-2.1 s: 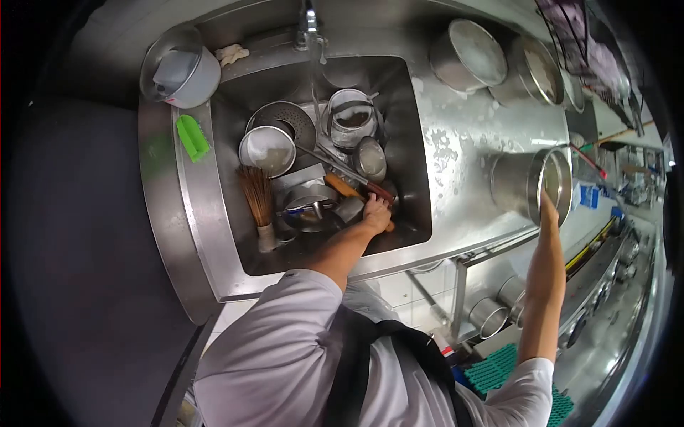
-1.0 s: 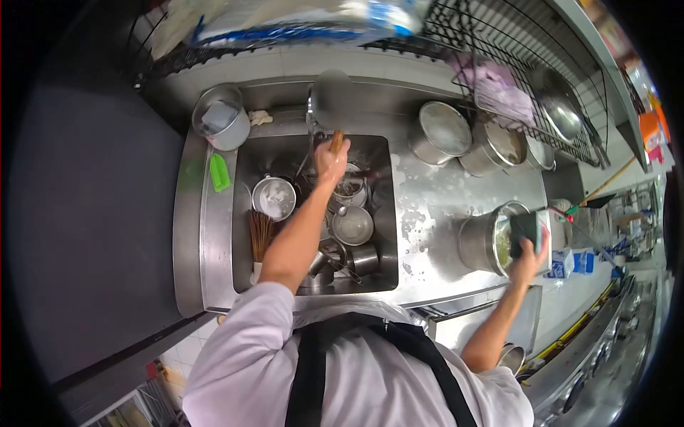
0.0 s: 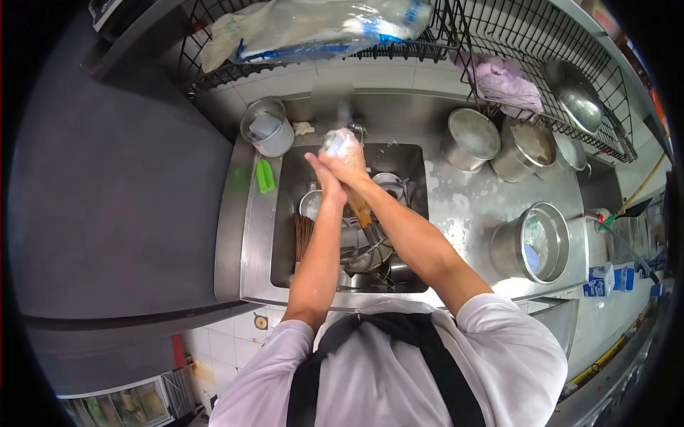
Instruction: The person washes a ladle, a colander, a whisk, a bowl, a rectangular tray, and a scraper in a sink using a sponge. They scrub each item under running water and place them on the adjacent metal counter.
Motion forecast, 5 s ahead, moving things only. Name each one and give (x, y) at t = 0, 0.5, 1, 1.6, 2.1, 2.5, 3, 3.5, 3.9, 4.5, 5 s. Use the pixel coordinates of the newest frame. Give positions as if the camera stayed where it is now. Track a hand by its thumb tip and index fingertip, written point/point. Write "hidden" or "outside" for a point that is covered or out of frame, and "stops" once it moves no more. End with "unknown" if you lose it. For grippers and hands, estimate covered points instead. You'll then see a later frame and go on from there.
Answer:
mesh strainer with wooden handle: (371, 233) (349, 216) (319, 229) (302, 211) (290, 202) (309, 192) (313, 206) (329, 200) (335, 198) (357, 179) (320, 187)
blue and green sponge: (338, 143) (352, 218) (342, 210) (322, 208) (344, 207) (314, 217) (358, 206) (348, 217) (401, 167) (320, 186) (334, 190)
left hand: (304, 153)/(337, 143) (335, 165)/(332, 172) (289, 177)/(292, 192) (227, 159)/(241, 187) (202, 159)/(219, 181) (232, 153)/(250, 176) (236, 162)/(254, 186) (253, 147)/(266, 174) (241, 152)/(257, 172) (230, 164)/(254, 181) (223, 165)/(247, 183)
right hand: (324, 152)/(333, 137) (340, 228)/(344, 216) (331, 211)/(340, 200) (328, 223)/(319, 213) (347, 210)/(340, 205) (319, 219)/(313, 212) (357, 219)/(352, 214) (345, 235)/(342, 220) (393, 172)/(403, 160) (318, 198)/(320, 180) (337, 199)/(330, 187)

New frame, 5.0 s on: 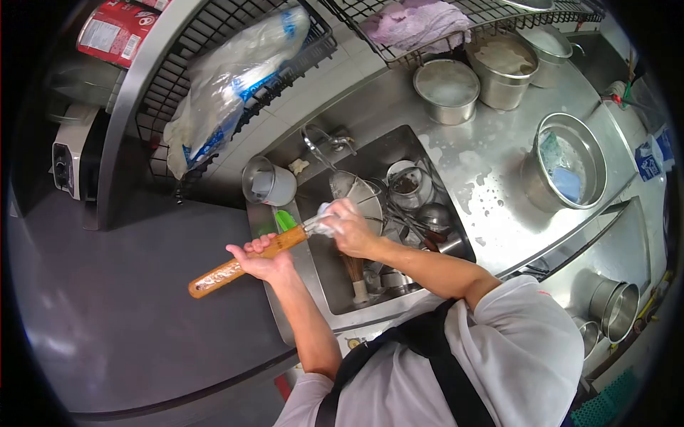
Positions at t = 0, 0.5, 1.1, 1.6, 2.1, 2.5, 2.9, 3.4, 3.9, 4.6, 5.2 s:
mesh strainer with wooden handle: (312, 225) (304, 240) (299, 224) (315, 227) (307, 226) (312, 235) (293, 238) (315, 239) (300, 230) (321, 199) (303, 197)
blue and green sponge: (328, 220) (358, 174) (344, 161) (337, 209) (367, 188) (357, 159) (370, 192) (347, 238) (348, 222) (467, 175) (566, 175)
left hand: (225, 249)/(250, 253) (198, 283)/(227, 286) (244, 292)/(259, 283) (255, 280)/(272, 273) (242, 282)/(260, 278) (233, 265)/(250, 270) (241, 232)/(249, 236) (245, 229)/(256, 240) (215, 232)/(236, 242) (250, 192)/(268, 200) (215, 205)/(240, 184)
right hand: (336, 226)/(322, 220) (356, 168)/(348, 175) (337, 166)/(344, 158) (338, 222)/(334, 208) (361, 188)/(372, 184) (349, 160)/(355, 158) (362, 203)/(362, 194) (346, 246)/(343, 236) (353, 226)/(345, 220) (466, 180)/(465, 158) (354, 165)/(360, 151)

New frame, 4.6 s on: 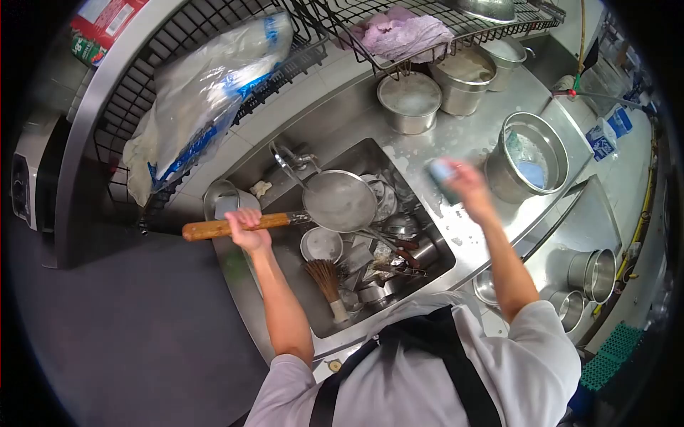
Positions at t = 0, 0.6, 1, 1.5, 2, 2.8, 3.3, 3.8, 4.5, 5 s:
mesh strainer with wooden handle: (300, 218) (301, 208) (343, 229) (338, 223) (337, 224) (334, 233) (341, 228) (330, 238) (316, 198) (376, 219)
blue and green sponge: (444, 178) (532, 166) stops
left hand: (223, 216)/(243, 223) (188, 232)/(213, 206) (274, 192)/(303, 190) (281, 171)/(299, 170) (249, 163)/(270, 160) (277, 169)/(272, 161) (320, 175)/(325, 178) (316, 209)/(317, 207) (325, 194)/(321, 185) (356, 213)/(354, 205)
right hand: (446, 182)/(443, 161) (331, 179)/(333, 165) (292, 172)/(290, 179) (263, 174)/(262, 164) (298, 175)/(301, 180) (234, 178)/(230, 182) (295, 165)/(296, 157) (251, 198)/(252, 190) (387, 167)/(393, 179) (430, 259)/(428, 244)

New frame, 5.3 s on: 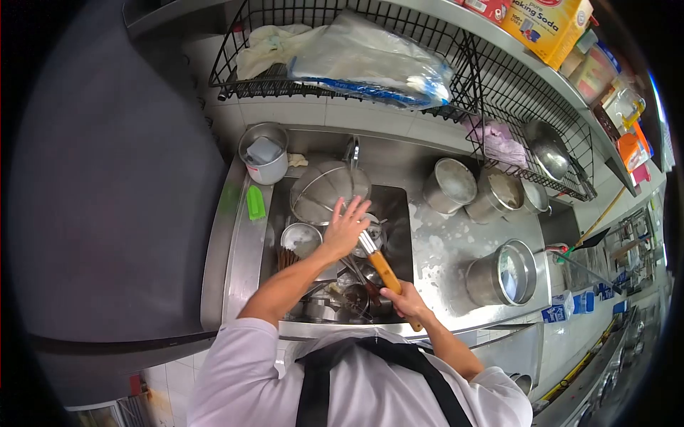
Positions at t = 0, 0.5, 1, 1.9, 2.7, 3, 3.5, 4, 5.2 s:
mesh strainer with wooden handle: (367, 242) (359, 246) (370, 248) (396, 229) outside hidden hidden hidden hidden
left hand: (362, 227)/(365, 221) (353, 237)/(358, 232) (314, 201)/(337, 206) (315, 214)/(318, 203) (364, 277)/(359, 276) (403, 296)/(399, 301) (375, 322)/(365, 325) (344, 275)/(343, 285) (367, 292)/(367, 285)
right hand: (383, 291)/(385, 290) (375, 296)/(381, 297) (434, 289)/(431, 278) (450, 264)/(450, 253) outside outside unknown

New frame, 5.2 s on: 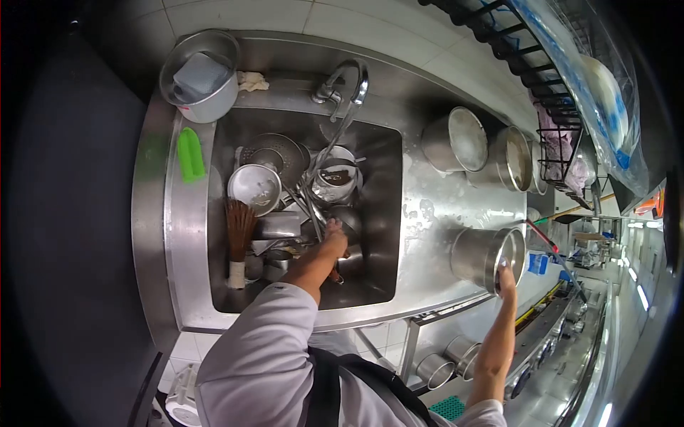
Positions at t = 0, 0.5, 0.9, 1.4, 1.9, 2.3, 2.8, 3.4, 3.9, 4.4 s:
blue and green sponge: hidden (519, 276) (417, 198) (381, 175) (360, 215) (331, 230) (331, 223) (339, 237) (356, 233) (343, 238)
steel ladle with reddish-brown grip: (318, 220) (320, 216) (355, 163) (348, 199) (341, 235) (340, 237) (348, 214) (334, 256) (359, 270) (362, 268)
left hand: (338, 253)/(338, 241) (341, 235)/(337, 222) (376, 167)/(373, 165) (343, 159)/(370, 145) (351, 197)/(365, 203) (336, 195)/(336, 220) (352, 163)/(341, 202) (285, 194)/(291, 231) (310, 224)/(313, 263) (324, 192)/(322, 249)
right hand: (498, 263)/(496, 258) (518, 279)/(531, 268) (395, 215)/(423, 171) (355, 205)/(376, 147) (346, 224)/(363, 201) (325, 251)/(331, 229) (320, 244)/(329, 222) (343, 253)/(337, 229) (355, 230)/(347, 217) (350, 265)/(337, 239)

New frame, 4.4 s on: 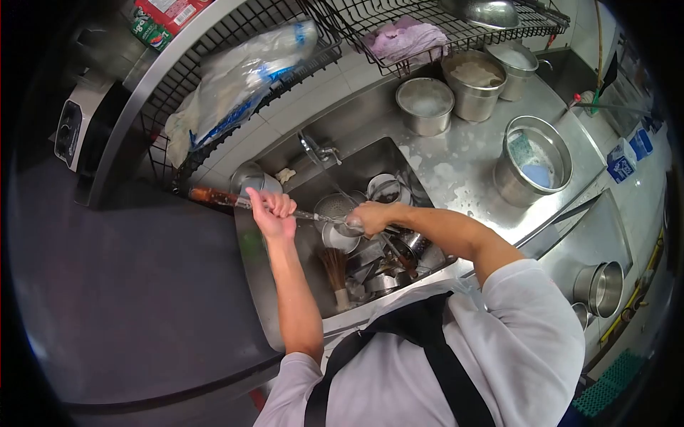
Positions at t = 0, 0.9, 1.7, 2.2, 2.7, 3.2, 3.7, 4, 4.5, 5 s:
blue and green sponge: (354, 222) (369, 180) (349, 197) (316, 161) (483, 126) (537, 167) stops
steel ladle with reddish-brown grip: (302, 215) (304, 223) (324, 179) (344, 206) (348, 212) (344, 203) (328, 173) (303, 188) (291, 235) (295, 228)
left hand: (244, 191)/(268, 210) (234, 236)/(262, 246) (312, 179)/(331, 175) (351, 206)/(361, 220) (340, 164)/(340, 180) (319, 154)/(320, 169) (285, 157)/(304, 164) (246, 185)/(264, 189) (222, 265)/(243, 263) (226, 248)/(248, 248)
right hand: (369, 237)/(352, 225) (365, 170)/(351, 178) (336, 205)/(341, 201) (308, 175)/(312, 153) (461, 121)/(473, 112) (407, 153)/(409, 157) (312, 155)/(317, 161) (304, 187)/(307, 183) (325, 193)/(336, 185) (352, 205)/(348, 201)

